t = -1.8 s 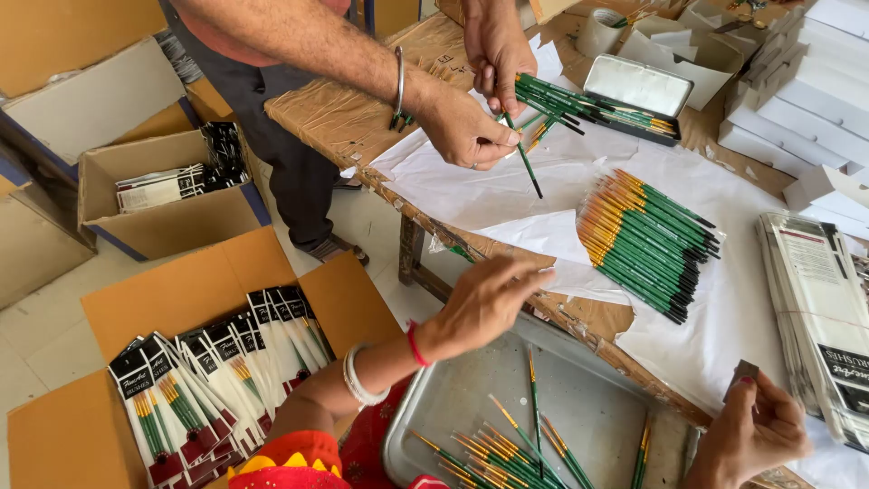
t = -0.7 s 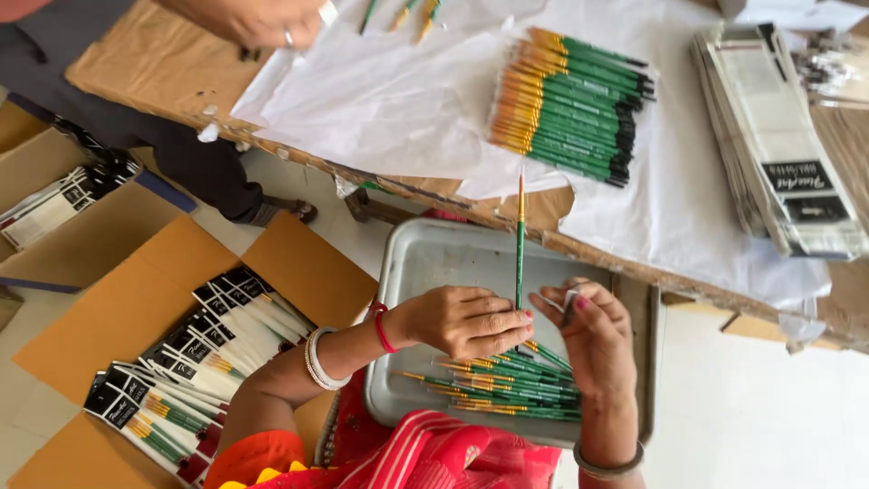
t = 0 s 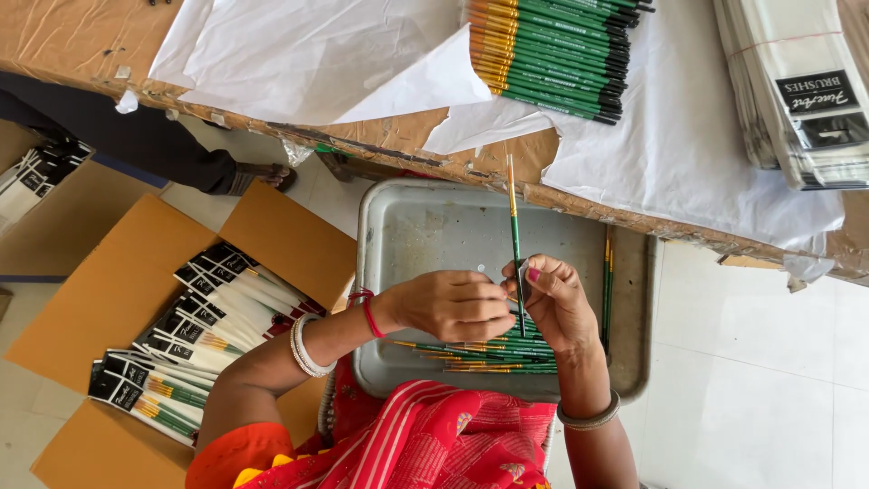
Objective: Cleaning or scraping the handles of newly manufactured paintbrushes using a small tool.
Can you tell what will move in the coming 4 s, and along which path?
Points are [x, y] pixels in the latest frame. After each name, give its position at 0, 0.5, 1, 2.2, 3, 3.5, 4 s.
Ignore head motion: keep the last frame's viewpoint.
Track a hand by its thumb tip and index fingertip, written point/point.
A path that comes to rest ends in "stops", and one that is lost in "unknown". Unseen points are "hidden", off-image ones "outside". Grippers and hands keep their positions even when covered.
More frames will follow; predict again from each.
small dark scraper blade: [523, 272] [573, 247] [632, 217] [543, 214] [533, 220] [533, 223] [529, 228]
green-handled paintbrush: [516, 242] [527, 279] [532, 196] [525, 193] [522, 192] [522, 195] [519, 200]
left hand: [496, 314]/[510, 314] [490, 267]/[500, 257] [496, 229]/[503, 209] [502, 237]/[504, 216] [502, 240]/[503, 218] [500, 244]/[504, 221] [498, 246]/[503, 227]
right hand: [537, 271]/[527, 273] [601, 271]/[592, 265] [638, 220]/[639, 215] [545, 211]/[547, 218] [536, 220]/[541, 230] stops

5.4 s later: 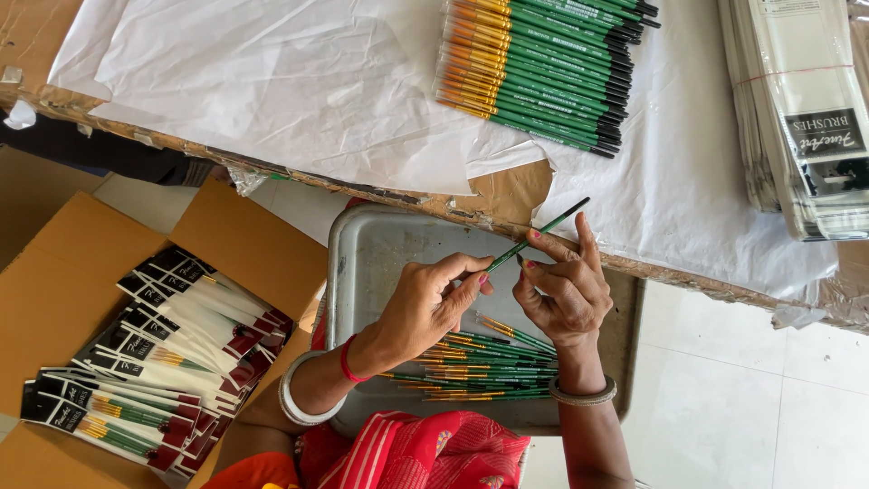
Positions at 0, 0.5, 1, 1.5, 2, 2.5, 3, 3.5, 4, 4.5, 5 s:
small dark scraper blade: [521, 261] [522, 261] [519, 261] [519, 260] [521, 257] [519, 260] [524, 258] [521, 261] [518, 263] [613, 219] [721, 169]
green-handled paintbrush: [517, 249] [517, 250] [516, 249] [515, 249] [517, 249] [516, 249] [515, 250] [515, 249] [514, 248] [548, 290] [497, 263]
left hand: [482, 281]/[492, 264] [484, 283]/[490, 263] [482, 284]/[489, 264] [483, 284]/[487, 263] [486, 283]/[487, 263] [485, 283]/[486, 264] [484, 283]/[485, 263] [481, 282]/[487, 262] [477, 283]/[489, 263] [512, 321]/[516, 305] [462, 295]/[471, 281]
right hand: [526, 259]/[531, 275] [528, 259]/[532, 275] [525, 259]/[528, 274] [526, 259]/[529, 274] [526, 254]/[530, 270] [524, 257]/[529, 273] [528, 257]/[531, 270] [524, 259]/[529, 275] [527, 259]/[531, 273] [531, 250]/[533, 258] [726, 179]/[728, 187]

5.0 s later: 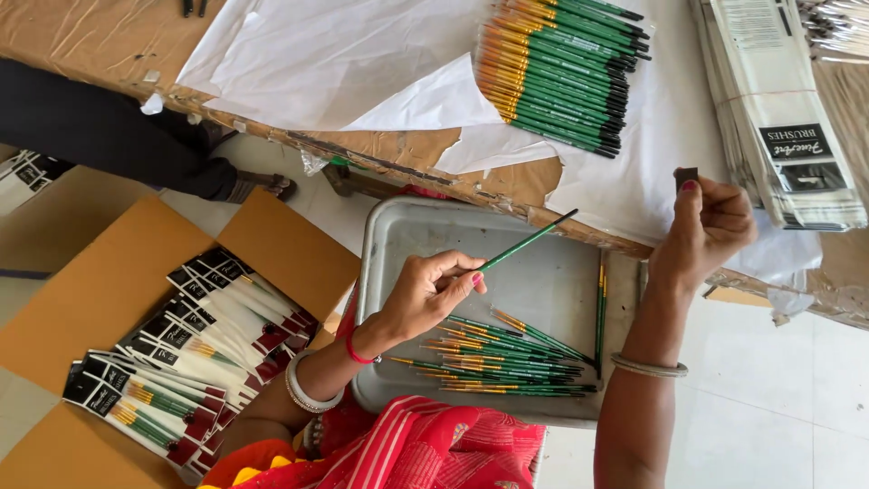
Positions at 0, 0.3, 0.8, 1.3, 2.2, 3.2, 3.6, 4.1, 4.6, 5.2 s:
small dark scraper blade: [686, 178] [682, 181] [694, 186] [669, 146] [673, 181] [512, 226] [499, 233] [494, 239] [526, 219] [634, 169]
green-handled paintbrush: [505, 254] [504, 246] [504, 237] [535, 299] [442, 186] [464, 243] [463, 244] [463, 243] [464, 242] [411, 180]
left hand: [475, 280]/[483, 270] [474, 270]/[483, 259] [476, 262]/[483, 255] [492, 316]/[502, 299] [408, 222]/[415, 204] [441, 267]/[445, 249] [442, 271]/[444, 254] [440, 270]/[443, 252] [443, 269]/[441, 254] [374, 218]/[382, 207]
right hand: [691, 186]/[694, 192] [688, 186]/[690, 195] [699, 192]/[701, 198] [677, 156]/[673, 162] [676, 194]/[677, 195] [518, 228]/[518, 225] [506, 236]/[504, 234] [496, 237]/[495, 240] [529, 219]/[529, 219] [637, 181]/[640, 177]

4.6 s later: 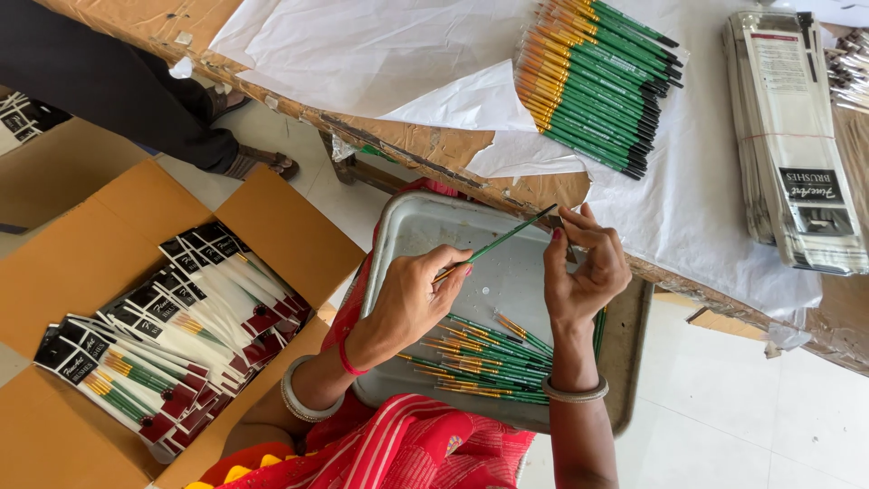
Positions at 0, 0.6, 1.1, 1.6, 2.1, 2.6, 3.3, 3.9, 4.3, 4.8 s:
small dark scraper blade: [558, 228] [662, 191] [666, 194] [660, 188] [661, 185] [657, 182] [664, 206] [654, 211] [657, 213] [666, 233]
green-handled paintbrush: [493, 244] [449, 176] [393, 83] outside outside outside hidden hidden hidden hidden
green-handled paintbrush: hidden hidden hidden hidden hidden hidden [608, 148] [587, 149] [590, 186] [559, 234]
left hand: [469, 270]/[468, 255] [408, 210]/[415, 201] [350, 111]/[355, 97] [316, 43]/[323, 16] outside outside [554, 174]/[568, 167] [548, 136]/[541, 132] [556, 166]/[553, 156] [526, 251]/[524, 242]
right hand: [561, 229]/[561, 228] [663, 203]/[667, 199] [670, 206]/[670, 202] [663, 205]/[668, 207] [663, 198]/[666, 201] [661, 194]/[666, 195] [670, 212]/[670, 209] [659, 215]/[660, 224] [661, 218]/[660, 224] [677, 239]/[679, 243]

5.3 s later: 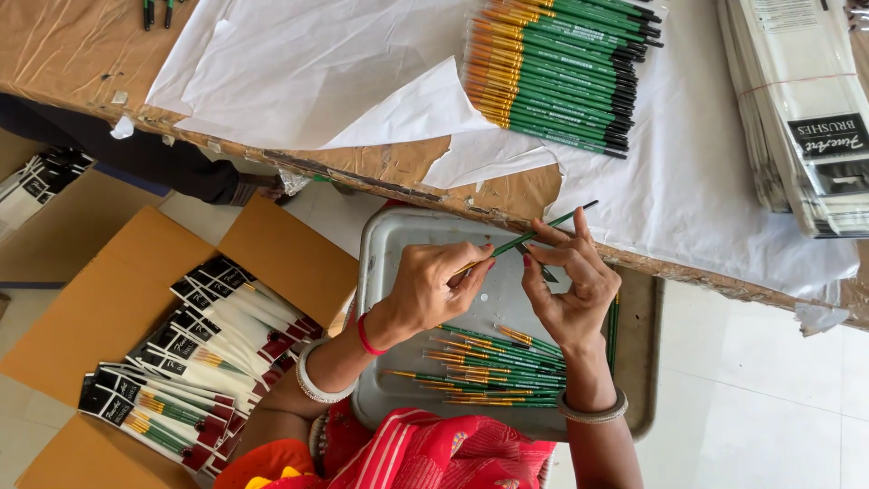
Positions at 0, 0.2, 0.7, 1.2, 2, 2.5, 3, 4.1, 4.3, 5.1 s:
small dark scraper blade: [530, 254] [526, 251] [528, 246] [519, 254] [536, 249] [534, 246] [532, 246] [672, 146] [711, 163] [701, 174]
green-handled paintbrush: [521, 240] [520, 239] [520, 242] [517, 246] [519, 247] [518, 248] [519, 249] [524, 295] [507, 258] [491, 242]
left hand: [491, 262]/[485, 256] [491, 264]/[486, 257] [492, 267]/[484, 262] [491, 270]/[484, 263] [488, 274]/[482, 267] [489, 274]/[483, 265] [489, 274]/[481, 267] [490, 307]/[488, 295] [463, 280]/[459, 272] [449, 263]/[445, 253]
right hand: [534, 252]/[534, 254] [530, 252]/[530, 252] [532, 247]/[535, 246] [528, 253]/[528, 251] [543, 252]/[542, 252] [539, 250]/[541, 251] [536, 252]/[537, 250] [672, 160]/[675, 159] [721, 168]/[721, 171] [708, 181]/[702, 183]

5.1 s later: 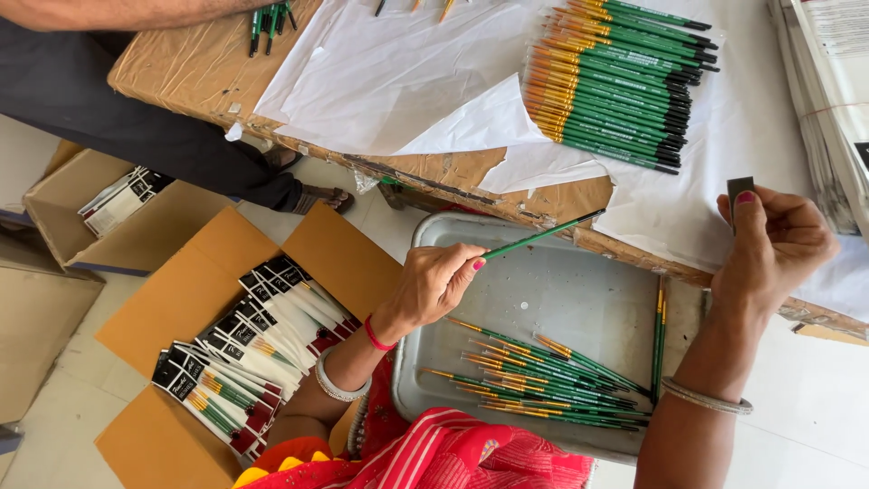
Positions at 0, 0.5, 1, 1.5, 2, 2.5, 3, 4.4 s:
small dark scraper blade: [740, 190] [741, 189] [738, 186] [739, 180] [730, 181] [726, 177] [736, 181] [739, 182]
green-handled paintbrush: [523, 243] [519, 239] [518, 237] [533, 284] hidden hidden hidden hidden
green-handled paintbrush: [604, 153] [604, 153] [604, 153] [604, 153] [604, 153] [595, 146] [594, 198] [573, 180]
left hand: [483, 261]/[481, 252] [477, 259]/[477, 253] [473, 257]/[475, 253] [487, 275]/[490, 268] [555, 145]/[566, 140] [546, 140]/[547, 139] [551, 174]/[557, 167] [506, 174]/[543, 158]
right hand: [748, 197]/[741, 199] [748, 196]/[744, 197] [747, 194]/[740, 194] [747, 191]/[741, 190] [739, 186]/[741, 180] [733, 184]/[737, 177] [744, 185]/[744, 184] [747, 186]/[745, 187]

